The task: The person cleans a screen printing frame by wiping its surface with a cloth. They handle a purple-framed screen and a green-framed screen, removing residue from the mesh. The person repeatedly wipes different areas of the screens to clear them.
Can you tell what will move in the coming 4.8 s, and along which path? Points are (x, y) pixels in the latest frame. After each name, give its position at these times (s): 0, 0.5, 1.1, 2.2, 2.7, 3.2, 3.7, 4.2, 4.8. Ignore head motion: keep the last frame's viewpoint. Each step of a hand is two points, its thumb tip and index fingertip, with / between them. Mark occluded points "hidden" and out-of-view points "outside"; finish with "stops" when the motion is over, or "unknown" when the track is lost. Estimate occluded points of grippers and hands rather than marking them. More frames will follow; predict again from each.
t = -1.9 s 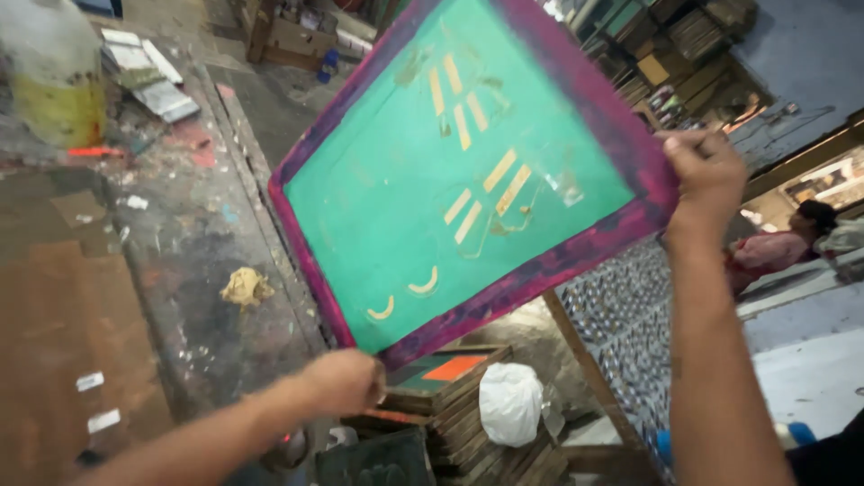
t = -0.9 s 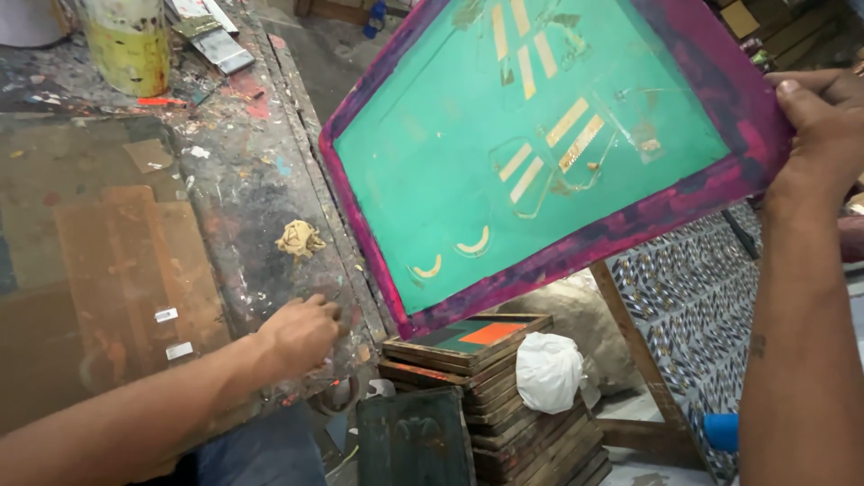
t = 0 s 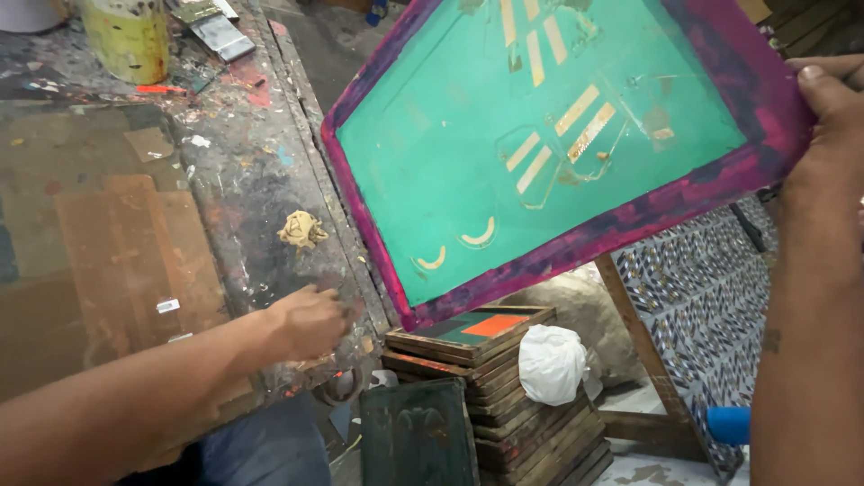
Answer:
green mesh printing screen with purple and wood frame: (543, 132) (551, 133) (536, 106) (533, 128) (545, 127) (566, 126) (586, 123) (153, 265) (153, 302)
crumpled yellowish cloth: (302, 229) (302, 229) (302, 229) (302, 229) (302, 229) (302, 229) (26, 220) outside (11, 479)
crumpled wad of clear tape: (343, 332) (343, 347) hidden (313, 237) hidden hidden hidden hidden hidden
left hand: (323, 339)/(337, 324) (333, 344)/(327, 337) (576, 159)/(587, 137) (297, 245)/(293, 238) unknown
right hand: (806, 84)/(798, 84) (823, 77)/(811, 61) (820, 70)/(808, 65) (818, 82)/(798, 78) unknown

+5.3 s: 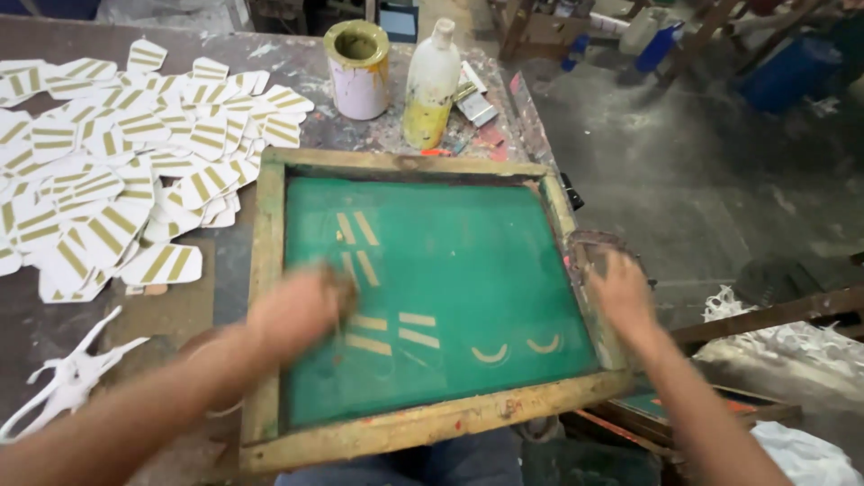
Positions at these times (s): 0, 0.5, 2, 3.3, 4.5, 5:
green mesh printing screen with purple and wood frame: (425, 294) (425, 297) (432, 298) (428, 296) (437, 292) (444, 271)
crumpled yellowish cloth: (343, 290) (352, 358) (413, 273) stops
left hand: (337, 311)/(346, 303) (325, 388)/(348, 357) (317, 204)/(330, 202) (323, 359)/(337, 352) (310, 395)/(327, 380) outside
right hand: (585, 275)/(593, 256) (578, 245)/(601, 226) (582, 241)/(605, 226) (582, 242)/(605, 227) (586, 246)/(608, 229) (572, 232)/(588, 215)

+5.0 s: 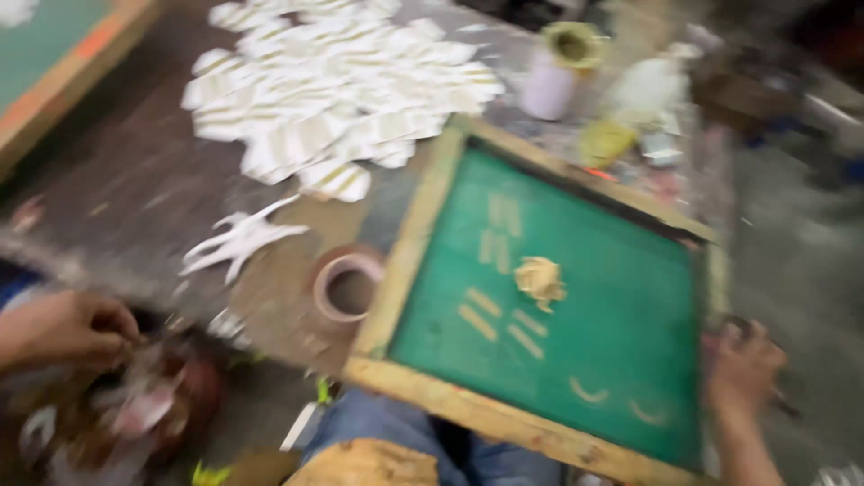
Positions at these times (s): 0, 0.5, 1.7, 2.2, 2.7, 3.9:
green mesh printing screen with purple and wood frame: (560, 300) (585, 292) (531, 322) (533, 316) (532, 318) (554, 297)
crumpled yellowish cloth: (540, 281) (540, 281) (545, 278) (581, 280) (582, 271) (694, 388)
left hand: (89, 345)/(86, 343) outside (550, 274)/(555, 272) (581, 280)/(580, 277) (576, 276)/(575, 273) (663, 401)/(670, 401)
right hand: (723, 337)/(752, 330) (746, 337)/(759, 335) (742, 376)/(772, 374) (745, 374)/(775, 373) (746, 379)/(775, 376) (753, 388)/(790, 386)

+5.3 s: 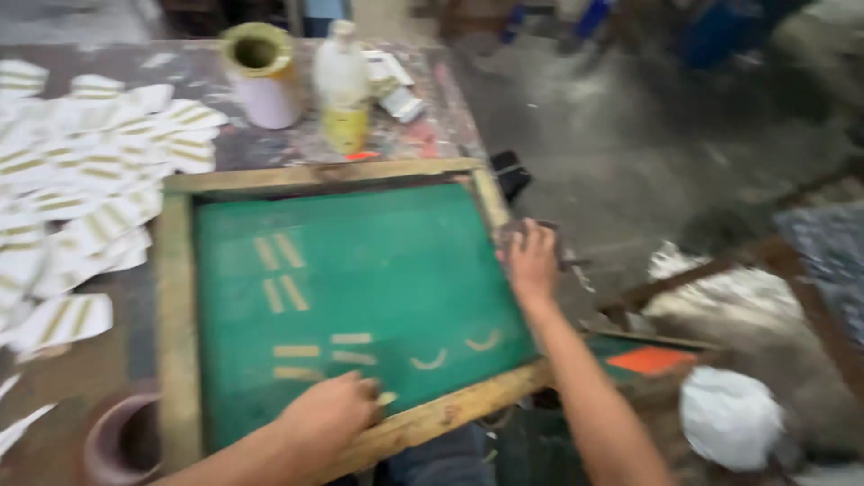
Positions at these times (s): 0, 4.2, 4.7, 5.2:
green mesh printing screen with purple and wood frame: (351, 308) (389, 240) stops
crumpled yellowish cloth: (381, 398) (395, 216) (404, 185) (303, 231)
left hand: (349, 447)/(361, 427) (389, 234)/(397, 219) (396, 198)/(398, 185) (296, 234)/(302, 227)

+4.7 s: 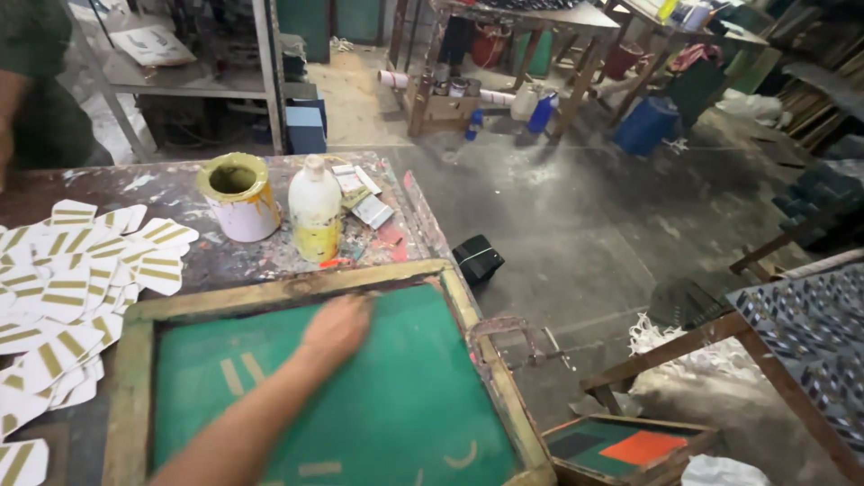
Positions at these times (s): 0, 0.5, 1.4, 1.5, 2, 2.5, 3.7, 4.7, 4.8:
green mesh printing screen with purple and wood frame: (324, 398) (324, 398) (652, 244) (635, 233) (625, 232) (638, 227) (631, 236) (631, 254) (638, 249)
crumpled yellowish cloth: (367, 300) (259, 367) (687, 151) (719, 134) (800, 210) (667, 213) (698, 308) (678, 297) (659, 270)
left hand: (359, 314)/(362, 300) (251, 373)/(259, 362) (680, 207)/(696, 169) (754, 222)/(759, 199) (821, 308)/(795, 213) (691, 274)/(654, 198) (789, 416)/(716, 319) (776, 399)/(707, 304) (708, 352)/(657, 279)

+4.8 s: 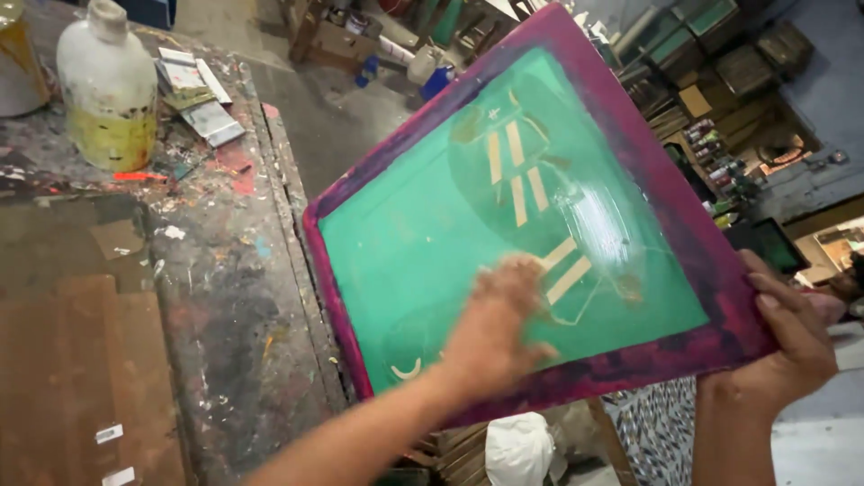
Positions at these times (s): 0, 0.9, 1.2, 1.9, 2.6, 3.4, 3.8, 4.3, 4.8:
green mesh printing screen with purple and wood frame: (510, 246) (509, 250) (509, 250) (497, 260) (503, 245) (494, 241) (488, 236) (485, 251) (498, 256)
crumpled yellowish cloth: (517, 266) (486, 224) (348, 231) (498, 78) (625, 290) (605, 250) (575, 227) (486, 152) (491, 73)
left hand: (537, 350)/(513, 275) (511, 302)/(484, 233) (401, 251)/(367, 224) (535, 155)/(500, 100) (608, 396)/(615, 308) (613, 327)/(608, 236) (584, 289)/(561, 201) (506, 217)/(493, 149) (513, 152)/(496, 90)

